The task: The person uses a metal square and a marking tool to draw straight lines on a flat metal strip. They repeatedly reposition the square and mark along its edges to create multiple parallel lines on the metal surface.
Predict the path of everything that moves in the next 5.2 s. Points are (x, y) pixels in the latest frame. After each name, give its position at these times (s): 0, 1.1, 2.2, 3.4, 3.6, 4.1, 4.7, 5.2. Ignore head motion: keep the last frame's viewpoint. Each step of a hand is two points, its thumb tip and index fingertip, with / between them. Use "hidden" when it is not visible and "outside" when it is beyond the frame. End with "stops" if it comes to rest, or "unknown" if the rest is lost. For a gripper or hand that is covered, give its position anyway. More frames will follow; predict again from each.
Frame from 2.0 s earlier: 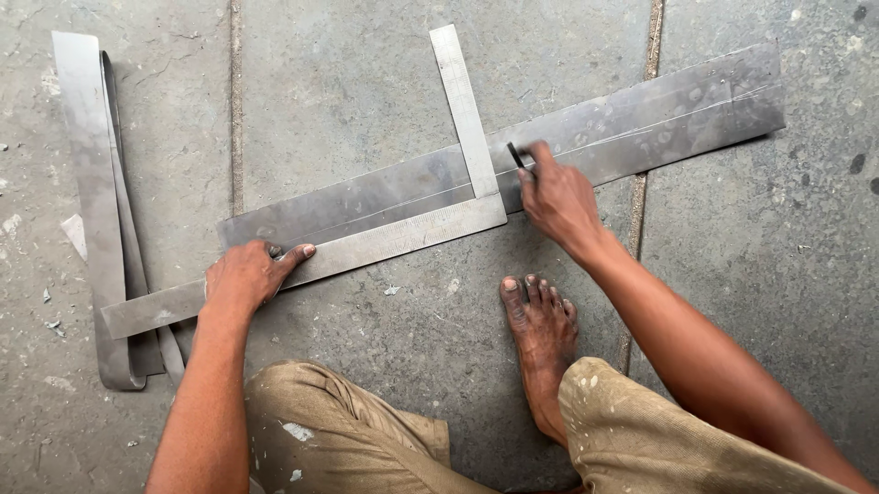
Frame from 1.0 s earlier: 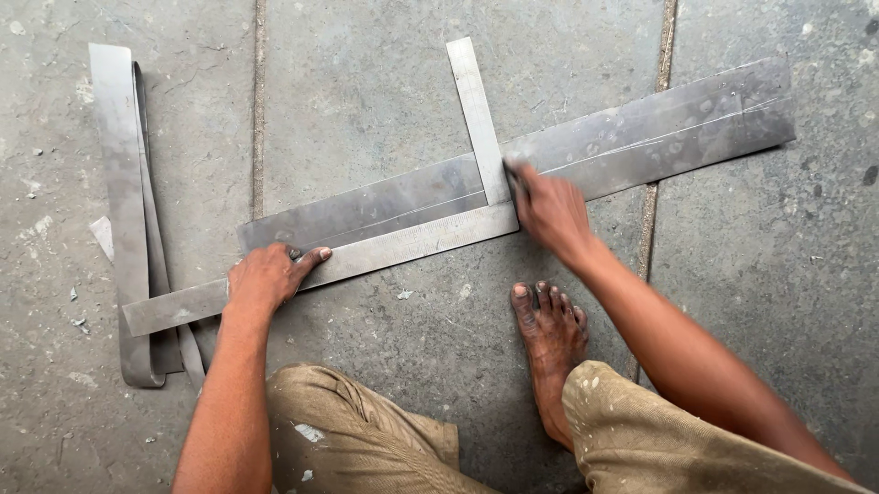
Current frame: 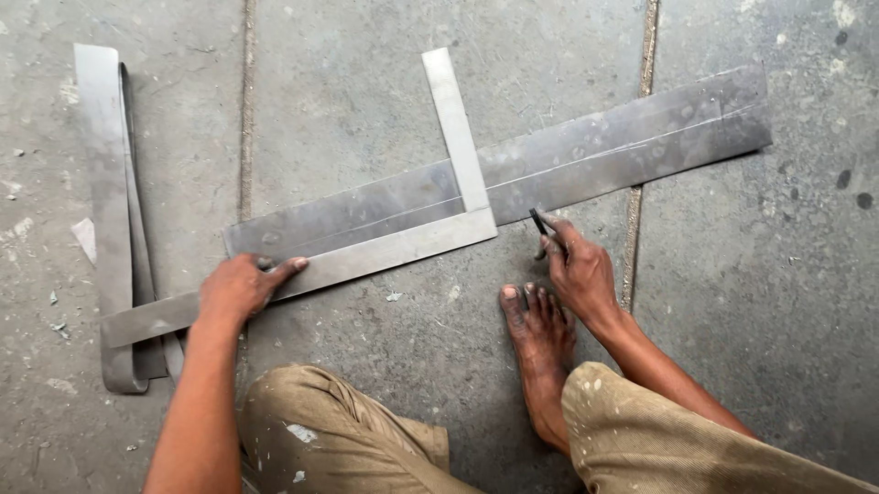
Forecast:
L-shaped metal square: (367, 257) (367, 260) (369, 256) (413, 234) (419, 214) stops
small black marking tool: (540, 224) (495, 211) (495, 204) (616, 204) (600, 247) (589, 261) (487, 232) (448, 240)
left hand: (305, 264)/(270, 275) (302, 265)/(261, 273) (303, 267)/(261, 278) (357, 265)/(313, 247) (362, 260)/(320, 228) (357, 260)/(328, 227) (354, 259)/(322, 227) (353, 260)/(321, 236)
right hand: (545, 241)/(542, 221) (495, 213)/(490, 194) (496, 205)/(493, 194) (614, 212)/(615, 211) (588, 244)/(592, 242) (580, 266)/(581, 252) (481, 241)/(483, 226) (443, 246)/(443, 234)

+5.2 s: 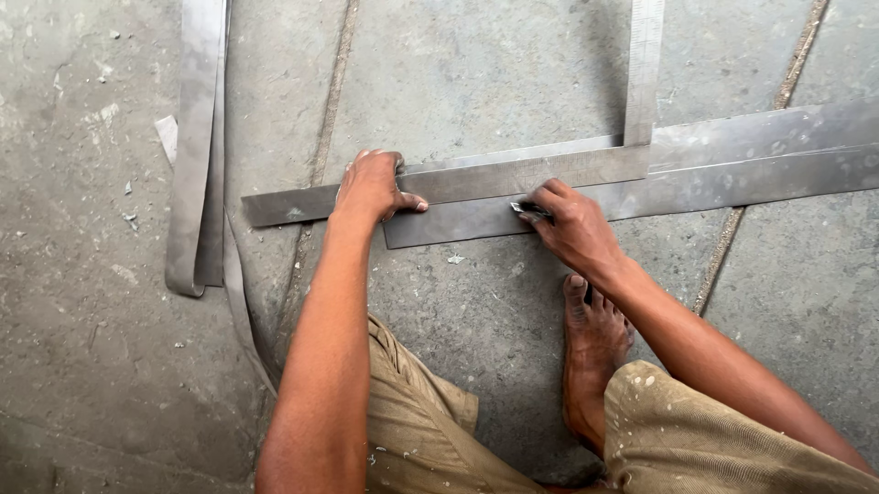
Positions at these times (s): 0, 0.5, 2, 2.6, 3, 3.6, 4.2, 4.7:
small black marking tool: (530, 210) (507, 208) (507, 219) (525, 214) (502, 204) (541, 207) (534, 205) (625, 200)
right hand: (524, 216)/(526, 203) (500, 214)/(503, 201) (511, 205)/(505, 215) (520, 217)/(520, 207) (502, 209)/(506, 202) (536, 212)/(540, 202) (542, 204)/(537, 205) (614, 202)/(616, 194)

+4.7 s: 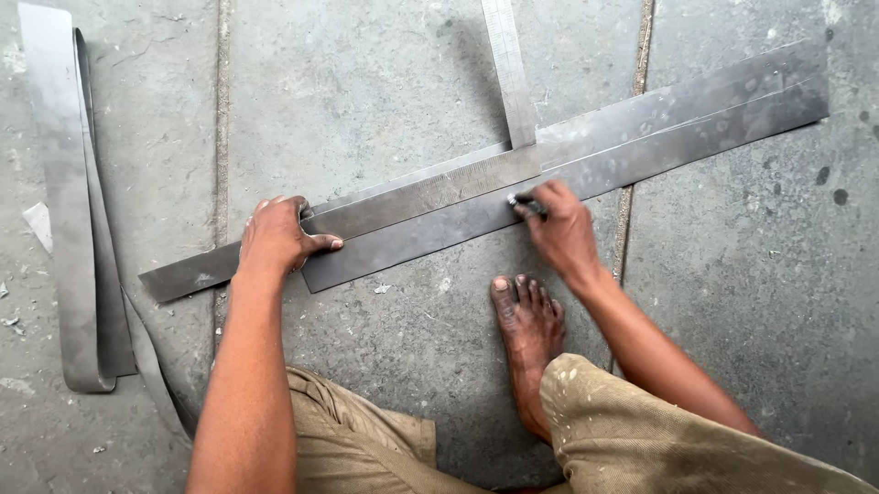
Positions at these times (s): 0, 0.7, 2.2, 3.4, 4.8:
L-shaped metal square: (408, 202) (411, 200) (376, 249) (416, 238) (351, 262)
small black marking tool: (527, 204) (508, 194) (502, 163) (557, 204) (488, 219)
left hand: (341, 246)/(305, 224) (344, 245)/(309, 221) (323, 255)/(274, 254) (362, 246)/(335, 246) (304, 262)/(257, 278)
right hand: (518, 207)/(518, 200) (518, 192)/(511, 191) (509, 169)/(501, 147) (562, 218)/(558, 215) (497, 223)/(485, 204)

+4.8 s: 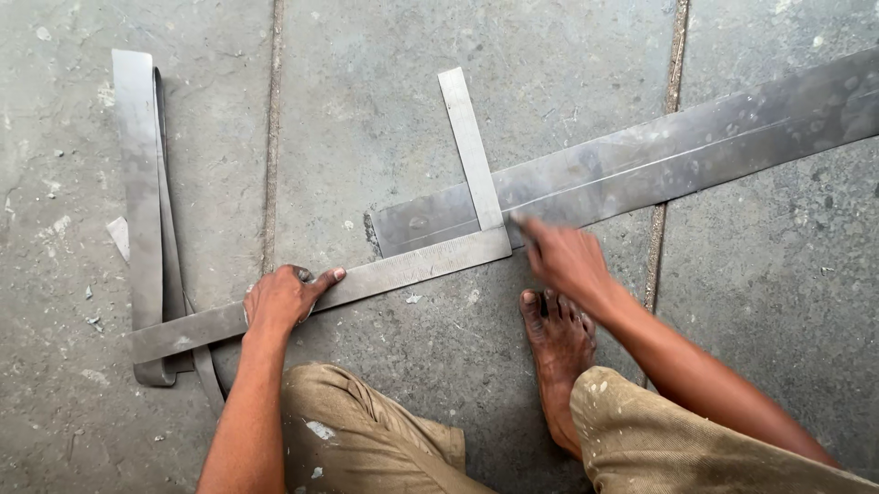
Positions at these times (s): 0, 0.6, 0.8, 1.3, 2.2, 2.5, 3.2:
L-shaped metal square: (387, 274) (375, 277) (364, 286) (367, 283) (365, 282) (355, 266) (363, 245)
small black marking tool: (521, 233) (530, 245) (526, 236) (491, 204) (500, 268) (547, 232) (564, 239)
left hand: (344, 274)/(302, 289) (328, 281)/(294, 301) (317, 285)/(277, 299) (322, 285)/(277, 299) (319, 286)/(277, 299) (313, 284)/(273, 271) (320, 278)/(274, 249)
right hand: (529, 237)/(517, 219) (540, 263)/(525, 235) (534, 248)/(524, 218) (497, 212)/(490, 191) (512, 278)/(494, 250) (558, 250)/(554, 248) (543, 239)/(552, 233)

